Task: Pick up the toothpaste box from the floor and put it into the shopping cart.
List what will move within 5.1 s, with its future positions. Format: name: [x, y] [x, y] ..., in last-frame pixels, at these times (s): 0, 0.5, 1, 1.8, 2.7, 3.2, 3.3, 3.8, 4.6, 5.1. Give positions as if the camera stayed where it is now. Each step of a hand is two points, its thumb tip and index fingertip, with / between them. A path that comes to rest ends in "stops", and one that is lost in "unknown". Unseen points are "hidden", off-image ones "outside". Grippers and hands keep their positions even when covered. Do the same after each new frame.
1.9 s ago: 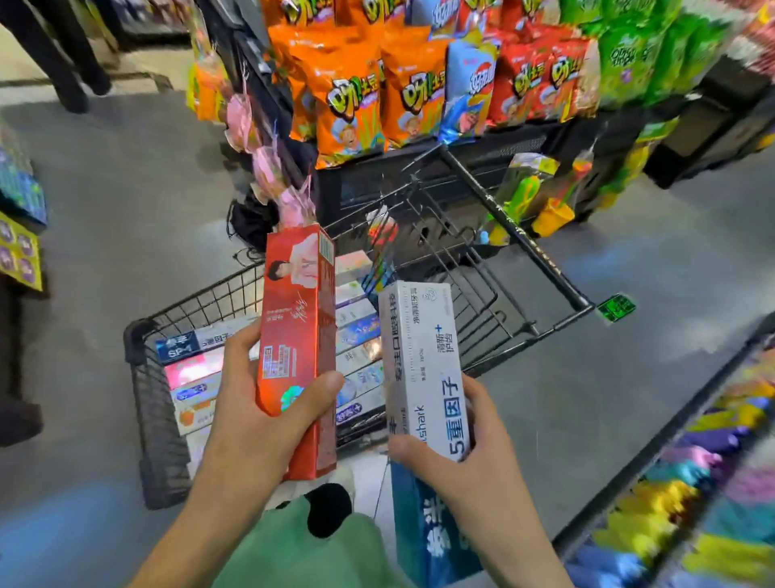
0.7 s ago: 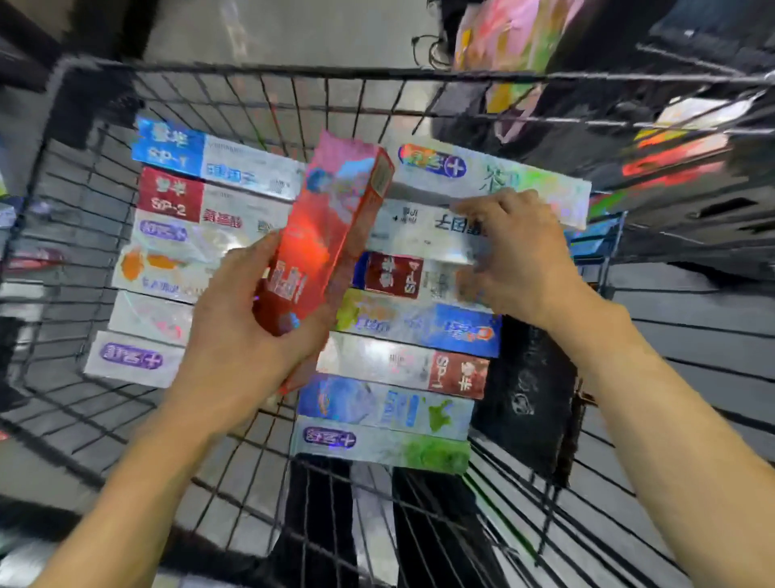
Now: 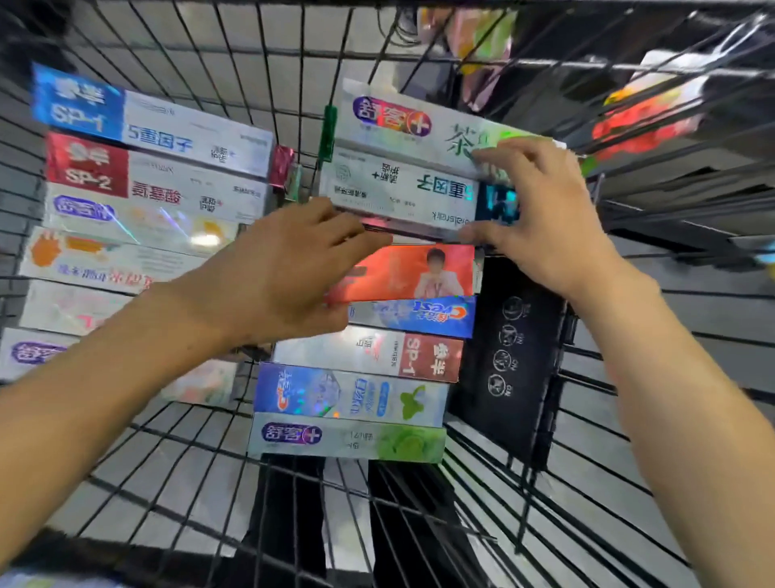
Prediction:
red toothpaste box: [387, 274] [412, 250] stops
left hand: [347, 303]/[377, 234] [367, 251]/[396, 236] [366, 264]/[379, 206] unknown
right hand: [461, 233]/[480, 157] [460, 230]/[479, 152] [446, 218]/[470, 152] unknown

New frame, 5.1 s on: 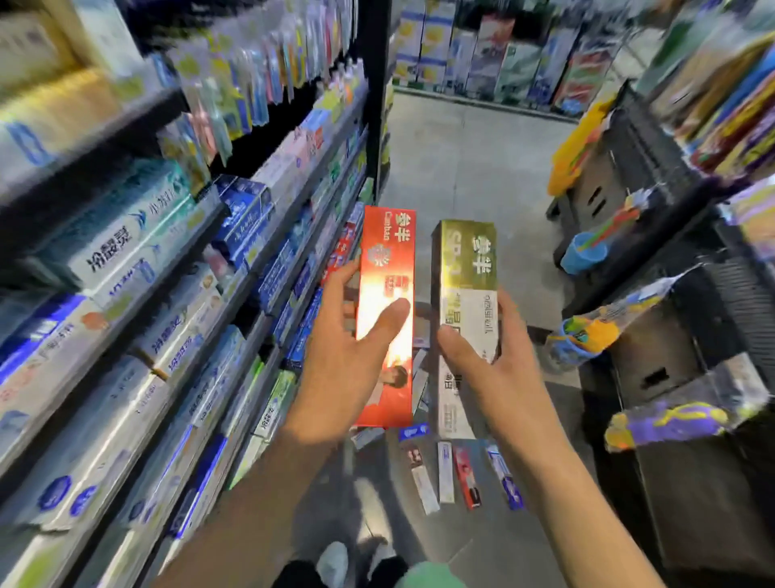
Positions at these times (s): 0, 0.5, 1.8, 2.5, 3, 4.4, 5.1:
red toothpaste box: [386, 318] [471, 336] hidden hidden hidden hidden hidden
white and olive SP-3 toothpaste box: [466, 325] [568, 356] hidden hidden hidden hidden hidden
left hand: [406, 301]/[374, 260] [506, 313]/[477, 237] unknown
right hand: [441, 327]/[471, 280] [530, 355]/[596, 295] unknown

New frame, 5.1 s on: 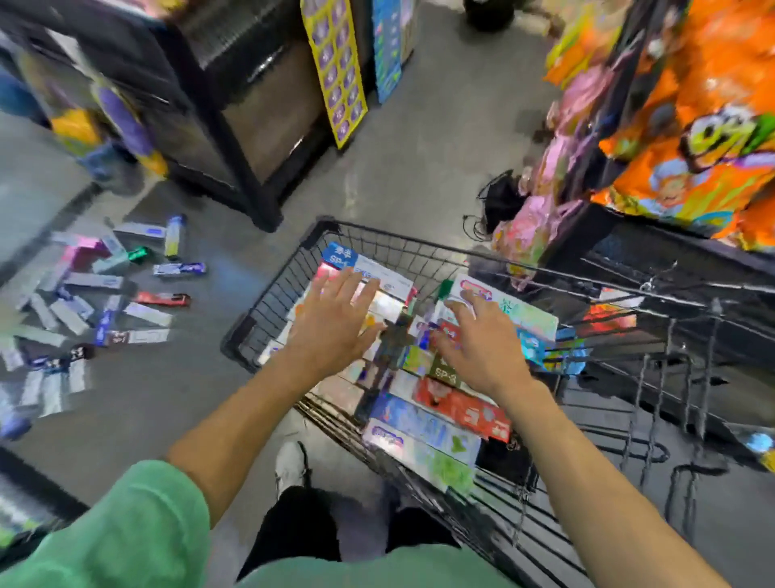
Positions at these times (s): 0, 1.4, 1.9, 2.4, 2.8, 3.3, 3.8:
white and maroon SP-1 toothpaste box: [138, 337] [138, 337] [138, 337] [138, 337] [139, 337] [107, 348] [80, 340]
left hand: [378, 324]/[366, 284] outside outside [107, 324]/[97, 312] [140, 343]/[138, 328] [114, 349]/[101, 350] [87, 333]/[79, 342]
right hand: [438, 334]/[455, 312] outside outside/[8, 234] [116, 306]/[121, 288] [120, 312]/[124, 294] [140, 316]/[144, 305] [131, 321]/[142, 311]

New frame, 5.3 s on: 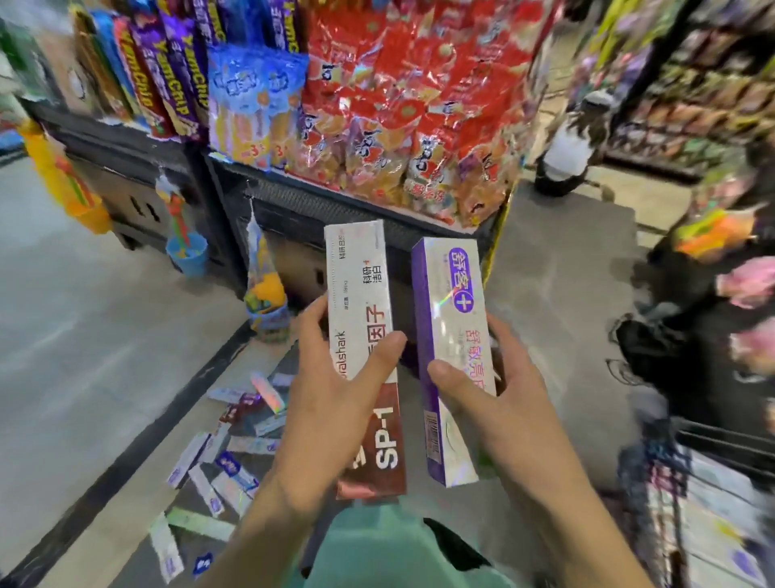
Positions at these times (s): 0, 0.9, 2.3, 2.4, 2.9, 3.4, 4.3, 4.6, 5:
white and maroon SP-1 toothpaste box: [364, 358] outside outside outside outside outside outside stops
white and purple toothpaste box: [453, 360] hidden outside outside outside outside outside outside outside
left hand: [398, 338]/[344, 294] outside outside outside outside outside outside outside outside
right hand: [428, 373]/[457, 313] outside outside outside outside outside outside outside outside

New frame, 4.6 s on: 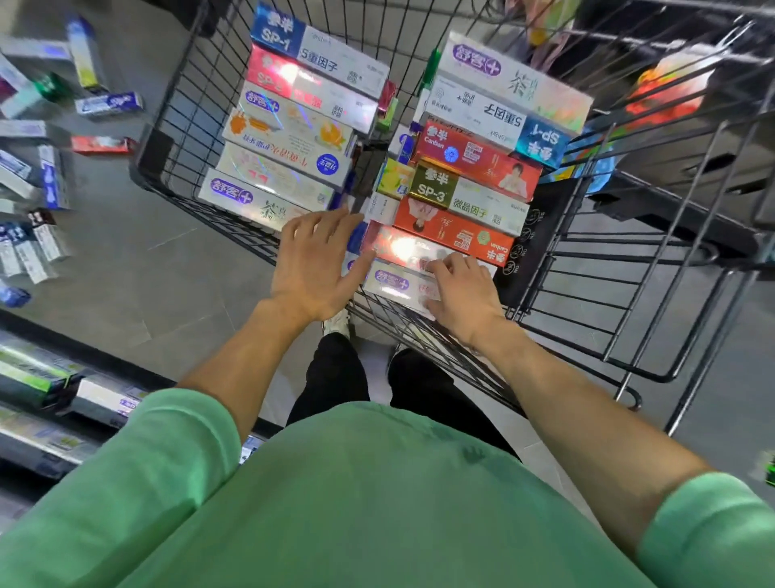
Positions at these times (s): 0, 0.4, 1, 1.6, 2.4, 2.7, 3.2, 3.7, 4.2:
red toothpaste box: [102, 144] [102, 144] [102, 144] [102, 144] [102, 144] [102, 144] [103, 143] [54, 127] outside
blue and white Crest toothpaste box: [108, 104] [108, 104] [108, 104] [108, 104] [108, 104] [108, 104] [108, 104] [103, 105] outside
left hand: [368, 248]/[352, 219] [272, 199]/[255, 152] outside outside outside [43, 112]/[30, 95] [105, 151]/[101, 135] [67, 135]/[51, 136] outside
right hand: [425, 298]/[432, 261] [358, 218]/[385, 165] outside outside outside [59, 91]/[65, 68] [91, 110]/[97, 89] [112, 115]/[119, 100] outside

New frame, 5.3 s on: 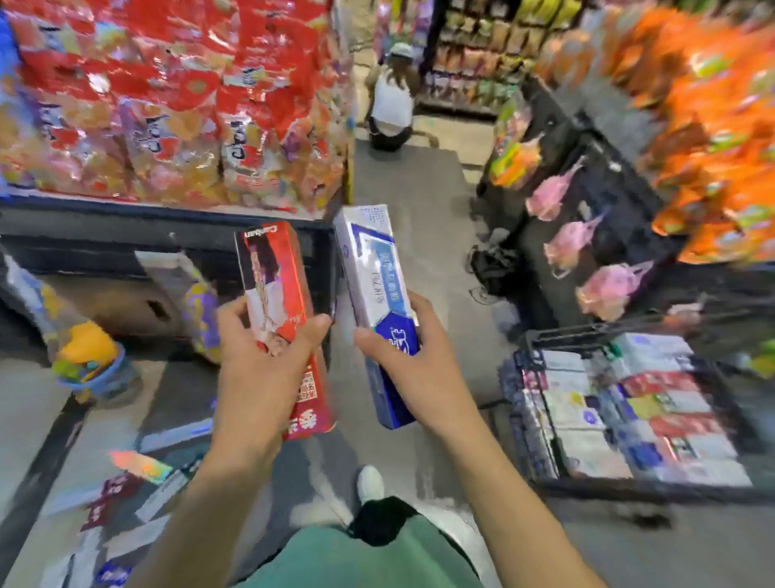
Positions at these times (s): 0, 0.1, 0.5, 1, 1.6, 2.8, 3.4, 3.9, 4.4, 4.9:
red toothpaste box: [285, 327] [366, 341] [690, 429] outside [743, 376] [586, 365] [566, 379] stops
blue and white Crest toothpaste box: [381, 313] [459, 344] outside outside outside [561, 356] [566, 356] [561, 357] [555, 355] [554, 354]
left hand: [324, 319]/[280, 296] [404, 341]/[362, 308] [772, 466]/[680, 381] outside [761, 378]/[721, 355] [591, 390]/[579, 364] [563, 390]/[564, 367] [553, 395]/[559, 372] [553, 383]/[561, 366] [553, 393]/[561, 367]
right hand: [355, 332]/[382, 291] [432, 360]/[465, 322] [759, 504]/outside outside outside [569, 366]/[565, 346] [614, 363]/[599, 351] [603, 376]/[591, 363] [587, 376]/[577, 354] [575, 365]/[568, 347]

